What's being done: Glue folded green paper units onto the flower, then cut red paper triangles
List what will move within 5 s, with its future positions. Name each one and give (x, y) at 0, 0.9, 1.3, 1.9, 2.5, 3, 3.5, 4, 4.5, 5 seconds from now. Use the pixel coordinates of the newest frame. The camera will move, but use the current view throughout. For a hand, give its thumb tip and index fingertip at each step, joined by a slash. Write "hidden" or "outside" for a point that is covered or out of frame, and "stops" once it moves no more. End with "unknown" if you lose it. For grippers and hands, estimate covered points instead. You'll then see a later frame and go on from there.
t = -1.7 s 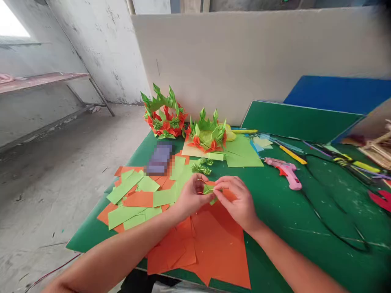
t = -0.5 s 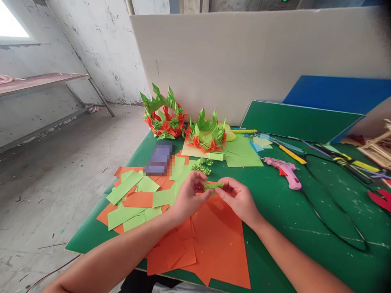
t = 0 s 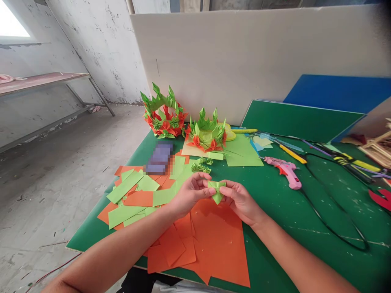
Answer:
small folded green paper unit: (217, 190) (215, 182) (210, 182) (212, 182) (213, 183) (213, 182) (213, 184) (212, 184) (215, 189) (214, 191)
left hand: (216, 189)/(210, 180) (214, 181)/(217, 191) (211, 180)/(205, 188) (216, 184)/(217, 188) (221, 190)/(221, 188) (219, 188)/(219, 188) (222, 193)/(220, 188) (220, 193)/(211, 184) (215, 190)/(215, 185) (217, 187)/(211, 190)
right hand: (220, 188)/(217, 191) (223, 188)/(218, 187) (217, 192)/(210, 189) (218, 187)/(218, 188) (218, 186)/(221, 192) (217, 187)/(226, 184) (218, 186)/(227, 181) (216, 188)/(218, 177) (217, 187)/(214, 182) (219, 187)/(217, 188)

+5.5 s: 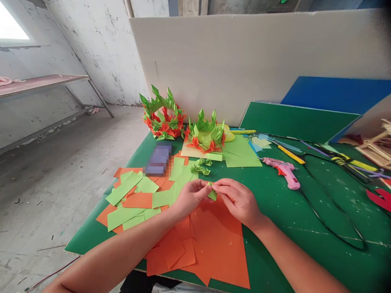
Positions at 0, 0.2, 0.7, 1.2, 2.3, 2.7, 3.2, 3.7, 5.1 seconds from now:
small folded green paper unit: (212, 193) (210, 191) (210, 191) (210, 196) (218, 194) (218, 196) (219, 200) (218, 198) (217, 194)
left hand: (215, 186)/(210, 189) (216, 186)/(208, 187) (215, 191)/(207, 190) (215, 196)/(209, 195) (217, 191)/(216, 191) (218, 192)/(213, 189) (215, 195)/(214, 196) (214, 193)/(212, 195) (218, 192)/(211, 192)
right hand: (220, 193)/(210, 189) (221, 193)/(209, 188) (215, 190)/(214, 191) (215, 192)/(214, 194) (232, 182)/(223, 176) (219, 191)/(218, 189) (220, 195)/(217, 193) (221, 194)/(219, 193) (216, 191)/(221, 192)

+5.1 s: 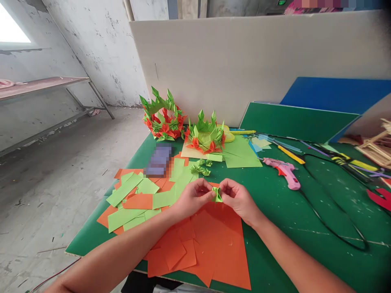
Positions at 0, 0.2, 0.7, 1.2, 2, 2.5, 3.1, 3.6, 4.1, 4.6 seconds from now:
small folded green paper unit: (217, 195) (216, 197) (216, 194) (215, 195) (217, 194) (214, 196) (215, 194) (211, 184) (214, 188) (213, 188)
left hand: (218, 192)/(211, 193) (219, 193)/(211, 193) (217, 191)/(209, 191) (217, 194)/(208, 193) (217, 191)/(211, 189) (215, 192)/(210, 191) (217, 191)/(214, 189) (205, 182)/(207, 179) (206, 187)/(215, 186) (207, 190)/(210, 185)
right hand: (216, 192)/(221, 193) (216, 193)/(222, 195) (216, 191)/(218, 193) (214, 195)/(222, 196) (216, 193)/(223, 193) (214, 195)/(222, 197) (215, 195)/(221, 196) (221, 183)/(218, 189) (218, 187)/(217, 192) (216, 190)/(220, 194)

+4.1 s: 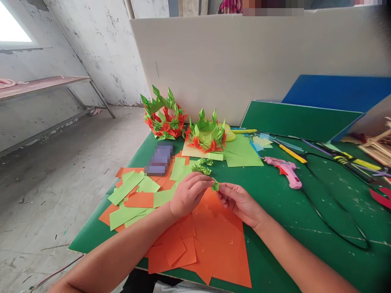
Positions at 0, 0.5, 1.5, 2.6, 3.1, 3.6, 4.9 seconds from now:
small folded green paper unit: (215, 186) (214, 187) (215, 191) (216, 186) (217, 189) (214, 198) (216, 187)
left hand: (207, 185)/(216, 185) (208, 188)/(211, 184) (217, 185)/(213, 187) (216, 186)/(211, 185) (217, 185)/(211, 186) (218, 187)/(212, 195) (219, 190)/(213, 185)
right hand: (219, 186)/(218, 191) (217, 188)/(221, 193) (221, 191)/(219, 195) (218, 188)/(222, 192) (221, 187)/(221, 190) (220, 198)/(222, 204) (222, 190)/(222, 192)

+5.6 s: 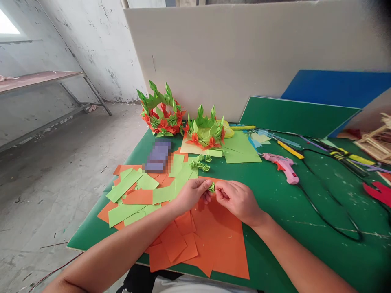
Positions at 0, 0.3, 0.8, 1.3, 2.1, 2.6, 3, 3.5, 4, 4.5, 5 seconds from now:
small folded green paper unit: (212, 188) (211, 193) (215, 187) (214, 192) (213, 183) (219, 165) (219, 165) hidden hidden hidden hidden
bunch of folded green paper units: (200, 163) (200, 163) (200, 163) (200, 163) (200, 163) (200, 163) (200, 163) (214, 164) (215, 187) (213, 221) (213, 221)
left hand: (215, 180)/(212, 192) (217, 184)/(213, 195) (217, 185)/(217, 190) (217, 185)/(217, 190) (212, 178)/(213, 177) (201, 172)/(203, 157) (214, 177)/(212, 154) (214, 169)/(214, 161) (220, 197)/(222, 183) (223, 205)/(226, 206) (202, 157)/(198, 152)
right hand: (219, 189)/(220, 197) (218, 192)/(219, 199) (220, 188)/(218, 192) (218, 191)/(217, 194) (215, 186)/(214, 181) (221, 171)/(222, 165) (227, 168)/(226, 161) (218, 169)/(215, 157) (227, 191)/(219, 177) (228, 147)/(225, 137) (214, 134)/(214, 136)

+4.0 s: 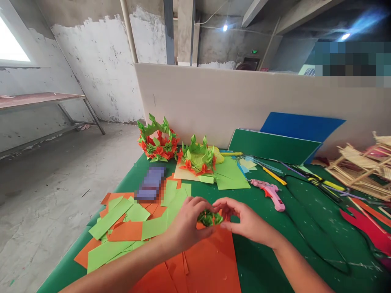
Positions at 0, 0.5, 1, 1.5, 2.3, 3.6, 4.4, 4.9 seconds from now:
bunch of folded green paper units: (210, 218) (208, 259) stops
smaller green paper crown with orange flowers: (197, 160) (197, 160) (198, 160) (199, 183) (201, 192) (203, 202) stops
pink hot glue gun: (269, 191) (269, 191) (269, 191) (269, 191) (270, 175) (249, 203) (251, 205) (253, 204)
left hand: (215, 230)/(216, 214) (218, 241)/(221, 242) (197, 187)/(193, 181) (200, 196)/(194, 199) (208, 209)/(211, 205) (213, 218)/(217, 213) (208, 213)/(207, 222) (209, 216)/(211, 225)
right hand: (221, 224)/(212, 208) (220, 176)/(218, 166) (207, 163)/(207, 164) (242, 187)/(242, 182) (268, 191)/(268, 185) (250, 209)/(259, 217) (251, 208)/(258, 213) (252, 208)/(260, 216)

